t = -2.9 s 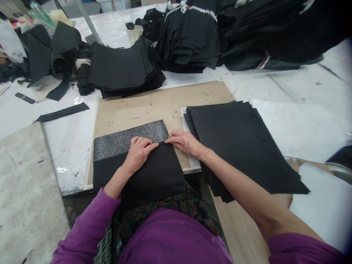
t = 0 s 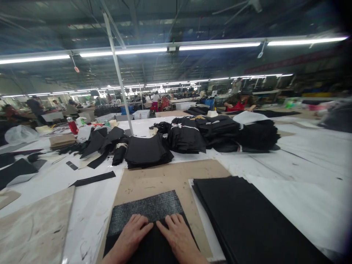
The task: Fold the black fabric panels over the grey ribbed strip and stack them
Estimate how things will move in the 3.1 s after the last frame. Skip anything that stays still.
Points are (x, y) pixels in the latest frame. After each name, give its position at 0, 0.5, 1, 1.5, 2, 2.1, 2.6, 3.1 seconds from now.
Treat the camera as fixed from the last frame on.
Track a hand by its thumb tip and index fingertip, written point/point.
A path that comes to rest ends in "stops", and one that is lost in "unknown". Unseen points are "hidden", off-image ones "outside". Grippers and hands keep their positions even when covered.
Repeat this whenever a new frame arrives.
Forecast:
black fabric panel: (151, 248) (149, 253) (146, 255) (142, 256) (140, 253) (140, 249) stops
left hand: (149, 231)/(154, 226) (145, 233)/(150, 226) (141, 234)/(146, 228) (136, 236)/(142, 228) (132, 236)/(138, 228) stops
right hand: (165, 230)/(158, 221) (159, 232)/(152, 223) (156, 232)/(149, 224) (154, 231)/(146, 224) (150, 233)/(142, 225) (148, 233)/(142, 225) (151, 233)/(144, 225) (152, 231)/(144, 226)

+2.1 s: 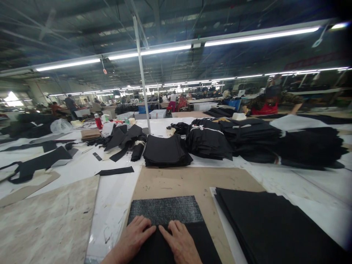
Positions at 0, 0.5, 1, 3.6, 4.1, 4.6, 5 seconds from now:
black fabric panel: (158, 249) (161, 249) (160, 248) outside outside outside outside
left hand: (151, 235)/(157, 228) (152, 236)/(157, 230) (152, 236)/(158, 229) (145, 234)/(154, 229) (145, 236)/(155, 229) (148, 235)/(155, 229) (150, 233)/(152, 221)

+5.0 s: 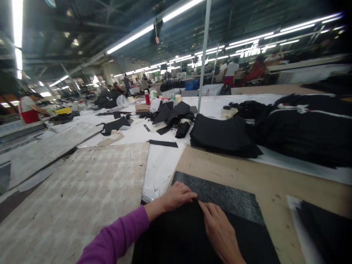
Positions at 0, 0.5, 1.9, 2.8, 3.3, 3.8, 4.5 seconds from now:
black fabric panel: (193, 235) (209, 241) (214, 239) (210, 247) (211, 235) outside outside
left hand: (193, 201)/(196, 194) (179, 194)/(183, 195) (166, 193)/(172, 191) (184, 201)/(182, 196) (170, 186)/(176, 188) (189, 207)/(187, 199) (242, 221)/(241, 217)
right hand: (209, 213)/(197, 201) (204, 211)/(195, 198) (191, 206)/(183, 194) (276, 246)/(259, 229) (264, 235)/(262, 236) unknown

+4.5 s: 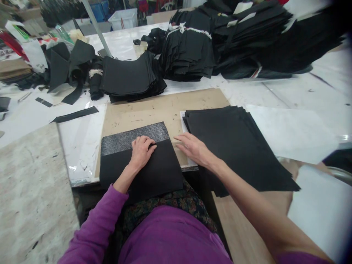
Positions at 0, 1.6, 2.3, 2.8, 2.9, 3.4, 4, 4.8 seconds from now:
left hand: (155, 147)/(154, 144) (130, 150)/(131, 141) (154, 144)/(155, 142) (152, 145)/(158, 143) (152, 145)/(158, 143) (152, 147)/(159, 143) (134, 150)/(142, 147) (120, 154)/(127, 150)
right hand: (179, 145)/(174, 138) (162, 151)/(161, 146) (167, 139)/(164, 139) (170, 140)/(165, 142) (170, 142)/(165, 143) (171, 141)/(164, 140) (163, 149)/(152, 143) (146, 153)/(136, 146)

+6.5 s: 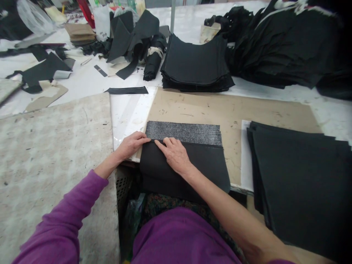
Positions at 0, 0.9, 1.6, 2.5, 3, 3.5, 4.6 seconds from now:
black fabric panel: (184, 169) (181, 169) (176, 170) (303, 187) (316, 189) stops
left hand: (145, 142)/(150, 141) (155, 148)/(158, 143) (153, 162)/(153, 158) (169, 158)/(168, 146) (209, 149)/(209, 145) (208, 154)/(208, 154) (207, 147)/(212, 146)
right hand: (164, 149)/(156, 141) (182, 152)/(175, 144) (193, 160)/(192, 154) outside (282, 167)/(277, 154) (217, 157)/(217, 146) (228, 148)/(219, 148)

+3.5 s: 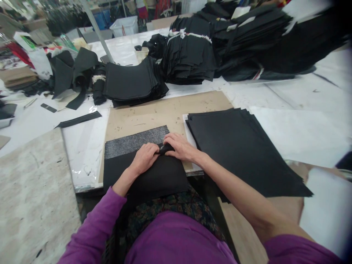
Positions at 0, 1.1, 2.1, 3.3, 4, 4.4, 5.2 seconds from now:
left hand: (159, 154)/(159, 153) (157, 148)/(162, 145) (142, 152)/(147, 148) (120, 157)/(129, 155) (112, 160)/(118, 157) (108, 164)/(116, 159) (103, 166)/(110, 160)
right hand: (166, 153)/(163, 144) (171, 143)/(168, 145) (166, 153)/(156, 145) (148, 157)/(137, 151) (135, 159)/(125, 154) (130, 159)/(123, 155) (121, 163)/(113, 158)

